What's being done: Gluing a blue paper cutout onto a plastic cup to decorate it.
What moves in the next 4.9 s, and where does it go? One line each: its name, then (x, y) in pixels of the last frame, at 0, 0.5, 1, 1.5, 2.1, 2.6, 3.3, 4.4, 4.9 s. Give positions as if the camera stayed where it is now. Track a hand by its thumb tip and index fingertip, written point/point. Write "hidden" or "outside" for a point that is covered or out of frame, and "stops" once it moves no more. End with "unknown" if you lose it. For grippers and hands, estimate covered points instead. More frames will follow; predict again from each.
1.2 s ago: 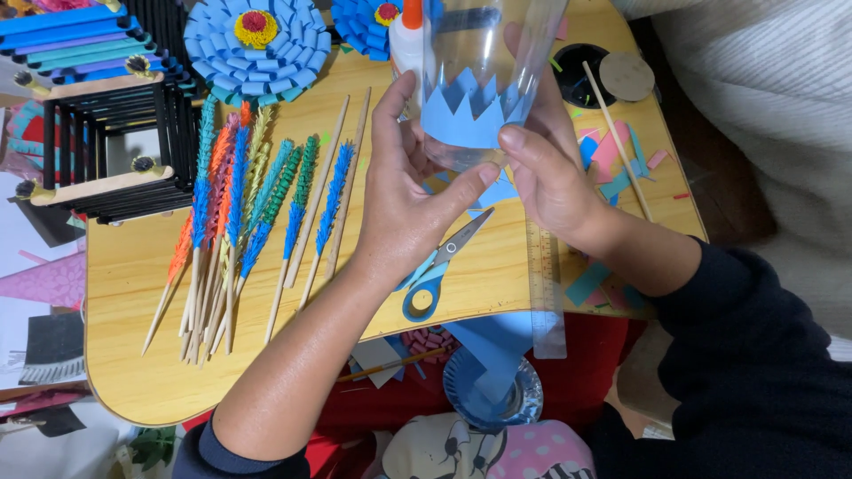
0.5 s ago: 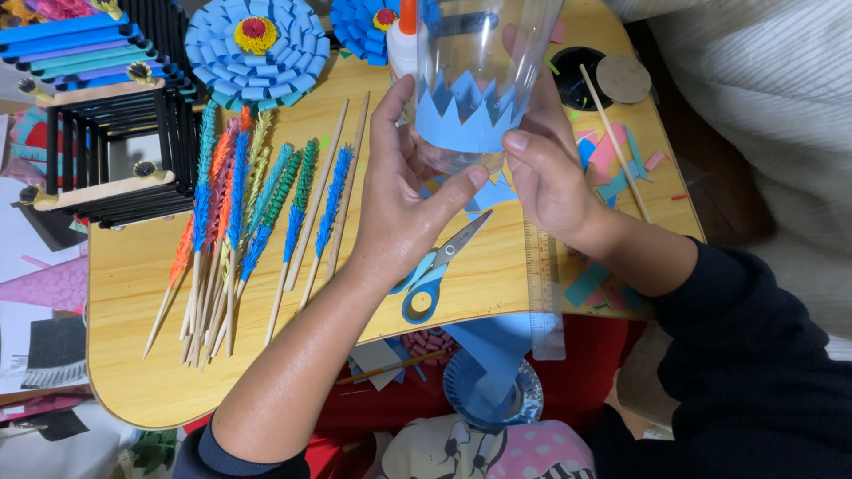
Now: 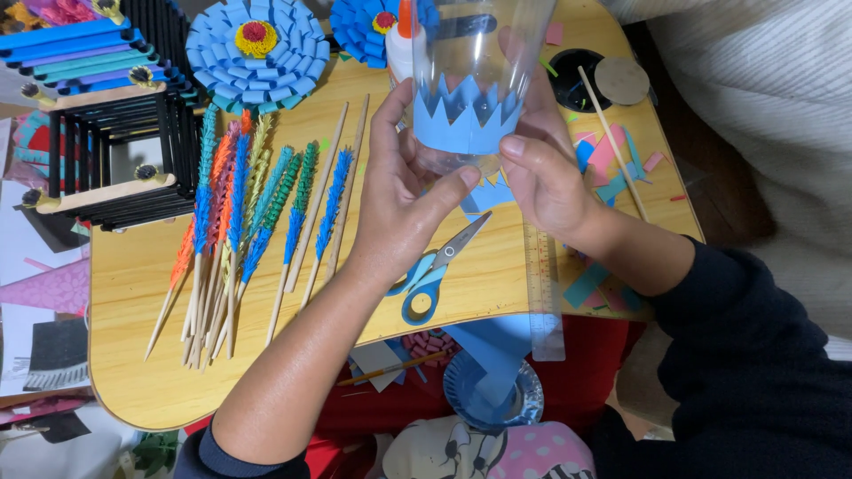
clear plastic cup with blue zigzag band and yellow fringe: (478, 71) (476, 78) (479, 82) (483, 84) (486, 79) (486, 82) (490, 80) stops
left hand: (468, 180)/(412, 85) (476, 184)/(417, 85) (474, 187)/(422, 86) (450, 163)/(424, 85) (447, 158)/(421, 85) (440, 153)/(425, 86) (447, 160)/(422, 85) (448, 162)/(420, 82) (451, 178)/(421, 81)
right hand: (510, 152)/(503, 43) (494, 156)/(507, 39) (500, 154)/(509, 40) (502, 152)/(489, 61) (506, 151)/(514, 42) (507, 151)/(488, 70) (509, 155)/(511, 38) (513, 165)/(499, 65) (520, 154)/(515, 37)

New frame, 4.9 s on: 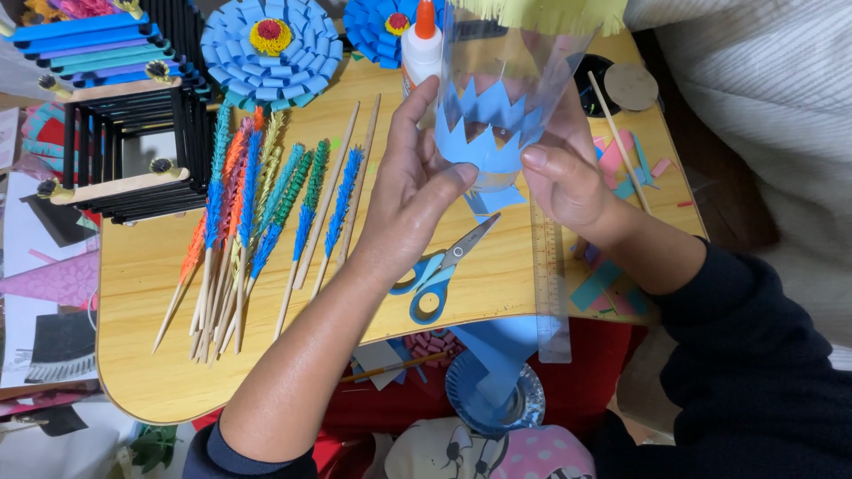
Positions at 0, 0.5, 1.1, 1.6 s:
left hand: (463, 178)/(435, 80) (489, 187)/(433, 81) (490, 192)/(433, 81) (471, 170)/(429, 84)
right hand: (533, 155)/(530, 38) (516, 175)/(533, 45) (510, 177)/(545, 40) (510, 180)/(534, 46)

